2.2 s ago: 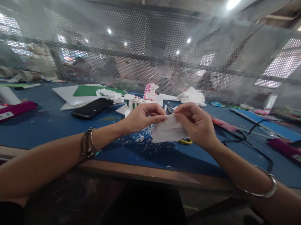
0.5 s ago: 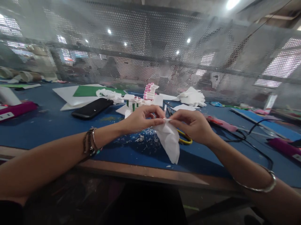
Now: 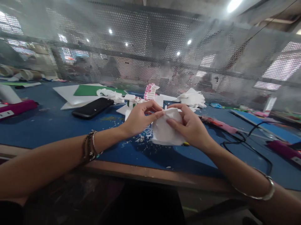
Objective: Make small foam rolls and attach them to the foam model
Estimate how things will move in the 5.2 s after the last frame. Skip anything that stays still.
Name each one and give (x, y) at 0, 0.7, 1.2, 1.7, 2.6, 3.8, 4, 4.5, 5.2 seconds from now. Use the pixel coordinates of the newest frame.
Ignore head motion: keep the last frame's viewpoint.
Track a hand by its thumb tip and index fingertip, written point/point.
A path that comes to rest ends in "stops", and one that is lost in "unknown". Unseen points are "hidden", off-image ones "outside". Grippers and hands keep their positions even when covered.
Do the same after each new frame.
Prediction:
white thin sheet: (167, 129) (163, 137) (165, 138) (166, 138) (166, 135) (161, 142) (163, 141) (163, 143) (158, 139)
left hand: (165, 114)/(162, 115) (167, 119)/(163, 122) (165, 122)/(165, 124) (166, 122)/(164, 124) (166, 120)/(167, 122) (167, 122)/(164, 121) (167, 120)/(167, 121) (170, 121)/(171, 121) (168, 118)/(167, 119)
right hand: (167, 120)/(169, 109) (168, 123)/(166, 122) (170, 124)/(168, 125) (170, 122)/(168, 123) (173, 119)/(171, 120) (170, 120)/(172, 121) (171, 119)/(173, 120) (171, 120)/(173, 122) (169, 123)/(168, 119)

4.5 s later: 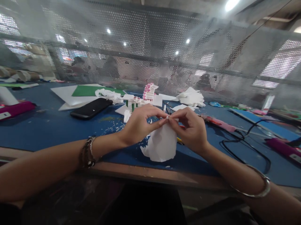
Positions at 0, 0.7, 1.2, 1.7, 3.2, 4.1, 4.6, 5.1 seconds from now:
white thin sheet: (161, 142) (156, 139) (163, 139) (162, 144) (162, 145) (158, 143) (161, 143) (165, 139)
left hand: (168, 121)/(169, 120) (166, 118)/(165, 118) (167, 121)/(166, 121) (169, 122)/(162, 122) (166, 123)/(163, 124) (165, 122)/(162, 123) stops
right hand: (169, 120)/(171, 121) (167, 122)/(166, 118) (173, 118)/(172, 121) (168, 126)/(167, 123) (168, 123)/(165, 124) (171, 123)/(165, 124) (166, 124)/(163, 121) (169, 121)/(166, 123)

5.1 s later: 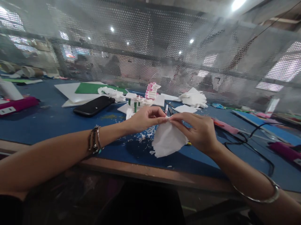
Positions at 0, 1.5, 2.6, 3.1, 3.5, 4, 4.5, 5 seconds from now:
white thin sheet: (168, 139) (170, 142) (169, 135) (173, 134) (171, 134) (174, 137) (173, 140) (177, 141)
left hand: (168, 121)/(164, 122) (170, 120)/(168, 118) (172, 120)/(176, 120) (170, 119)/(175, 118) (171, 121)/(175, 118) (173, 119)/(171, 115) (173, 120)/(171, 116) (173, 117)/(173, 117)
right hand: (173, 120)/(170, 123) (173, 118)/(174, 120) (181, 123)/(174, 122) (180, 122)/(180, 120) (179, 124)/(178, 125) (177, 119)/(179, 113) (178, 122)/(174, 122) (179, 120)/(175, 121)

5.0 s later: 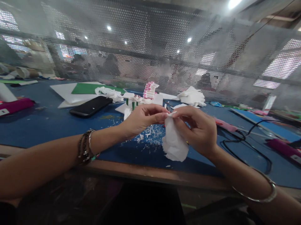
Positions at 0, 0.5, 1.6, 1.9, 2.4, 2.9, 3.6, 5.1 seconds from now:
white thin sheet: (174, 141) (177, 144) (175, 142) (174, 139) (171, 138) (168, 137) (164, 143) (164, 142)
left hand: (171, 116)/(170, 116) (171, 120)/(165, 119) (171, 121)/(168, 119) (170, 118)/(173, 117) (169, 121)/(177, 117) (170, 118)/(169, 103) (170, 120)/(166, 110) (171, 123)/(170, 120)
right hand: (176, 119)/(173, 120) (176, 122)/(177, 121) (173, 121)/(174, 121) (172, 118)/(174, 119) (172, 118)/(177, 120) (172, 118)/(172, 116) (171, 120)/(168, 115) (169, 120)/(167, 119)

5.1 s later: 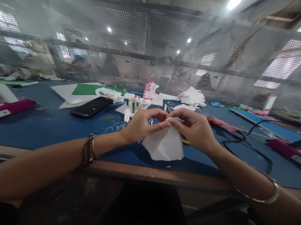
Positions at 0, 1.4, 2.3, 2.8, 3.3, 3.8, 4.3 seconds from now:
white thin sheet: (165, 142) (164, 141) (167, 141) (166, 142) (170, 144) (168, 140) (165, 132)
left hand: (171, 123)/(170, 120) (168, 116)/(164, 118) (169, 121)/(166, 122) (167, 125)/(166, 127) (168, 121)/(175, 123) (170, 124)/(180, 120) (170, 118)/(175, 117)
right hand: (169, 120)/(167, 120) (169, 122)/(165, 116) (172, 120)/(173, 123) (168, 122)/(172, 125) (172, 121)/(177, 124) (173, 123)/(175, 127) (174, 122)/(176, 124)

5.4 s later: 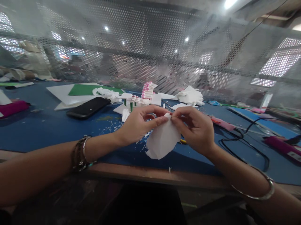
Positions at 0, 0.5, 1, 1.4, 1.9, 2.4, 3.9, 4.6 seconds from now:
white thin sheet: (163, 139) (165, 137) (167, 137) (162, 139) (162, 136) (162, 136) (158, 134) (159, 128)
left hand: (168, 119)/(170, 117) (166, 118)/(165, 116) (165, 117)/(166, 116) (166, 118)/(166, 117) (165, 118)/(166, 117) (167, 119)/(169, 119) (170, 124)/(170, 121) (165, 119)/(168, 104)
right hand: (173, 119)/(174, 121) (170, 118)/(171, 118) (173, 117)/(171, 114) (168, 123)/(166, 123) (169, 122)/(166, 119) (171, 119)/(169, 121) (171, 122)/(173, 127) (168, 120)/(162, 115)

